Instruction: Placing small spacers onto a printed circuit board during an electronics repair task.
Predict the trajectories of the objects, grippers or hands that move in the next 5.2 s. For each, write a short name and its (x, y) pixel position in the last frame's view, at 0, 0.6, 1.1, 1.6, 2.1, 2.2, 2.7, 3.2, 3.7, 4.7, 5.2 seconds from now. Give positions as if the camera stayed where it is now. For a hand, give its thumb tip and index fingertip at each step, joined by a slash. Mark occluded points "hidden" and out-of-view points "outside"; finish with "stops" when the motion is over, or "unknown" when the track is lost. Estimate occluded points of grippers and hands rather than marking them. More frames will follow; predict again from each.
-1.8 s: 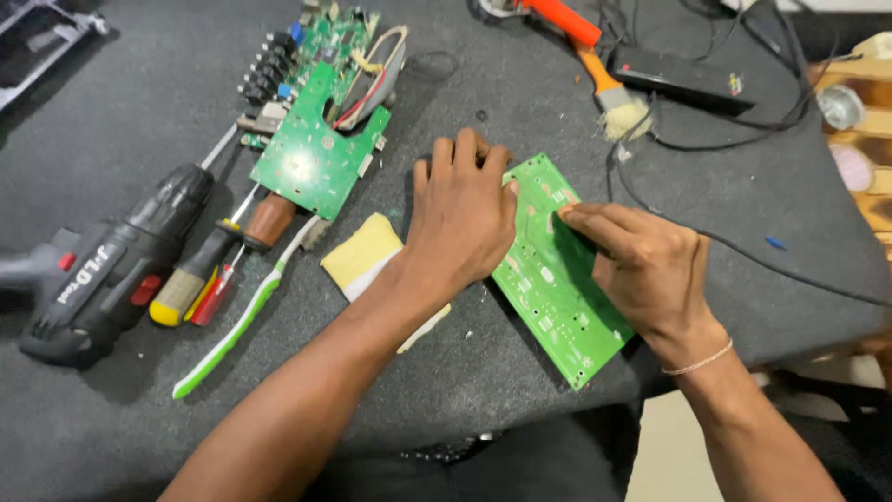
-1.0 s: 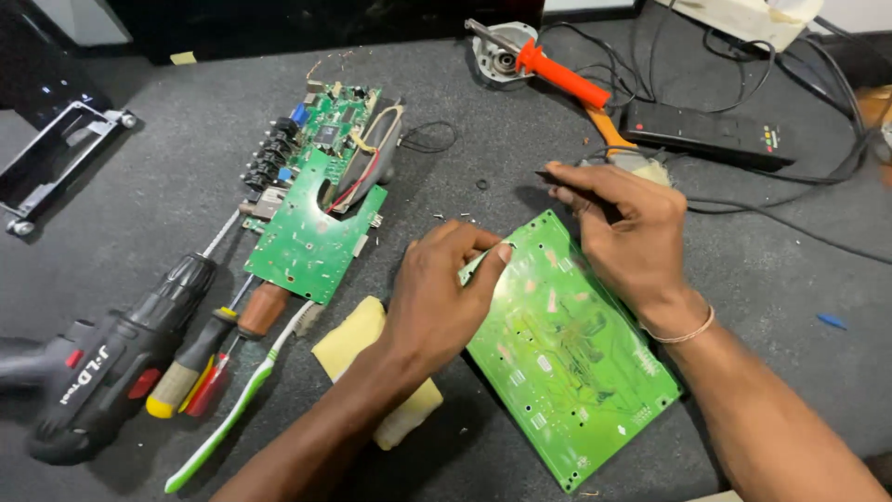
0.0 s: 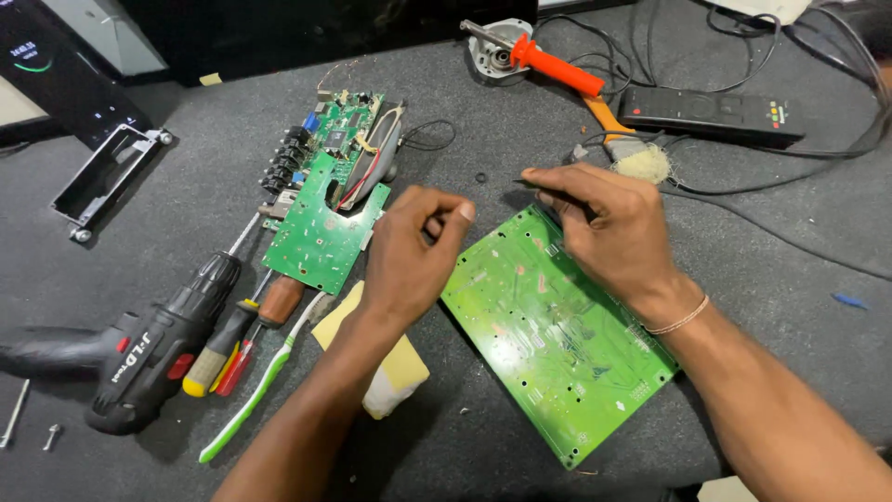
light green printed circuit board: (560, 332) (558, 333) (562, 336) (560, 339) (561, 339) (564, 338) (552, 340) (548, 340) (543, 338) stops
thin metal blade with yellow tape: (531, 185) (527, 189) (528, 186) (521, 194) (521, 201) (533, 190) hidden hidden hidden hidden hidden
left hand: (468, 213)/(468, 211) (481, 228)/(481, 233) (477, 226)/(485, 232) (482, 226)/(487, 232) (486, 227)/(486, 236) (485, 227)/(485, 235) (489, 233)/(489, 246) (496, 242)/(494, 242) (500, 248)/(493, 240) (495, 239)/(488, 222) (495, 238)/(489, 222)
right hand: (540, 189)/(522, 181) (534, 194)/(521, 189) (545, 191)/(524, 179) (542, 201)/(519, 190) (552, 207)/(516, 196) (560, 199)/(528, 185) (575, 256)/(535, 242) (565, 290)/(528, 290) (556, 294)/(518, 293) (560, 293)/(525, 291) (534, 285)/(522, 296)

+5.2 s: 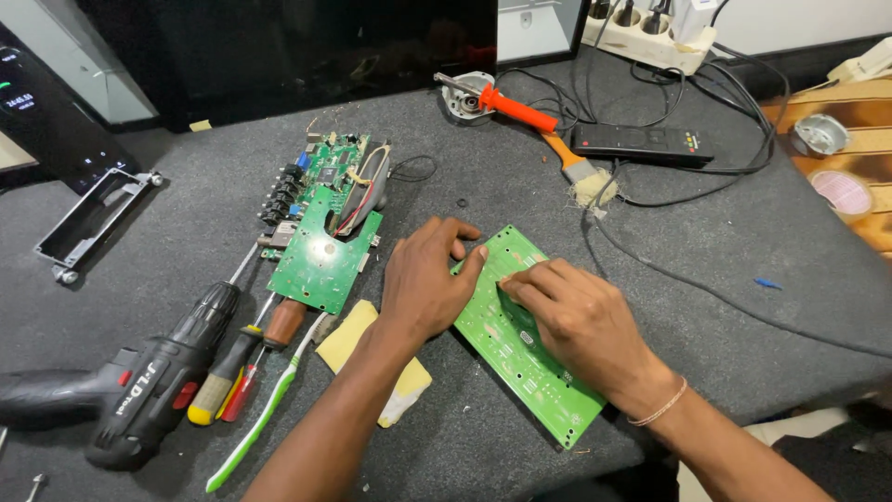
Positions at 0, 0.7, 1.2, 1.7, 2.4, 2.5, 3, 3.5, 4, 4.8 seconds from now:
right hand: (523, 288)/(513, 299) (522, 287)/(516, 298) (523, 288)/(515, 294) (520, 289)/(517, 301) (534, 295)/(516, 300) (537, 292)/(515, 298) (537, 302)/(516, 303) (539, 295)/(516, 300) (529, 298)/(503, 293) (541, 287)/(513, 289)

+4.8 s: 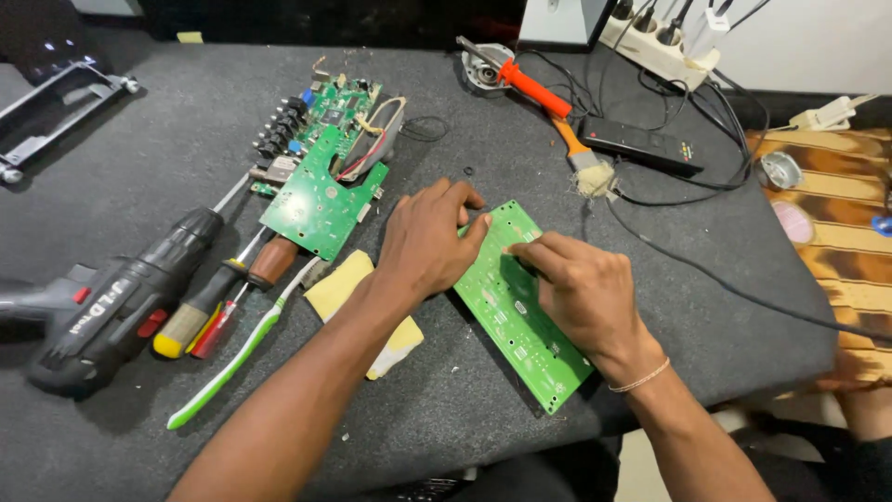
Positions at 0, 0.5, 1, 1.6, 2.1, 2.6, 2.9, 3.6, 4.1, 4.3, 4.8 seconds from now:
thin metal blade with yellow tape: hidden hidden hidden hidden hidden hidden hidden (508, 235) (494, 174) (481, 170) (450, 163)
left hand: (485, 221)/(479, 209) (486, 221)/(480, 208) (485, 223)/(479, 210) (485, 220)/(479, 207) (486, 221)/(480, 208) (486, 222)/(479, 210) (485, 221)/(479, 210) (483, 218)/(476, 214) (465, 171)/(478, 202) (468, 168)/(496, 201) (445, 175)/(433, 193)
right hand: (542, 262)/(515, 259) (534, 274)/(509, 264) (518, 274)/(512, 279) (519, 275)/(516, 278) (535, 269)/(515, 272) (533, 270)/(519, 278) (526, 267)/(513, 272) (528, 242)/(512, 231) (500, 137)/(493, 120) (486, 125)/(478, 116) (504, 147)/(503, 141)

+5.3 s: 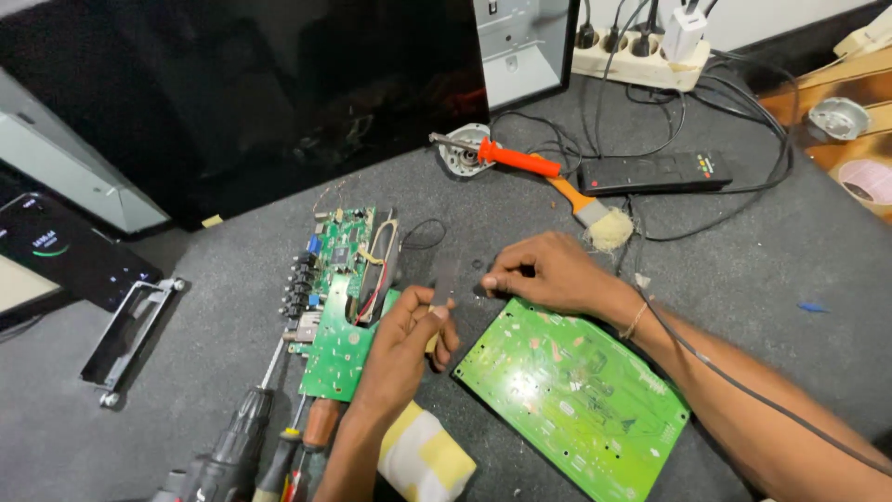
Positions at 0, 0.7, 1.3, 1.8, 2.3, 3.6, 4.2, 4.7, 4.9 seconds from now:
thin metal blade with yellow tape: (439, 300) (467, 301) (470, 300) (476, 300) (469, 298) hidden hidden hidden hidden
left hand: (443, 307)/(446, 313) (461, 307)/(468, 328) (461, 308)/(469, 329) (467, 309)/(475, 329) (460, 306)/(470, 324) (477, 367)/(492, 344) (502, 370)/(507, 345) (509, 363)/(508, 360) (508, 366)/(507, 355)
right hand: (484, 282)/(492, 290) (481, 286)/(505, 298) (482, 284)/(511, 294) (484, 284)/(511, 294) (480, 281)/(518, 293) (501, 333)/(507, 310) (505, 334)/(498, 300) stops

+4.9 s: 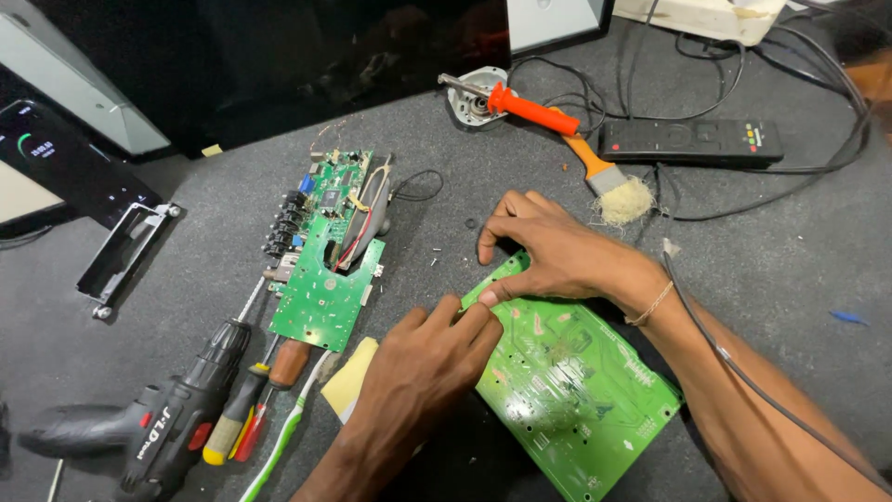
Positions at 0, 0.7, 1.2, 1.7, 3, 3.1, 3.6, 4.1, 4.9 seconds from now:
left hand: (484, 333)/(485, 323) (492, 338)/(494, 328) (492, 333)/(490, 332) (484, 332)/(482, 339) (480, 339)/(481, 340) (485, 336)/(486, 328) (474, 340)/(477, 336) (481, 328)/(480, 337) (492, 331)/(487, 338)

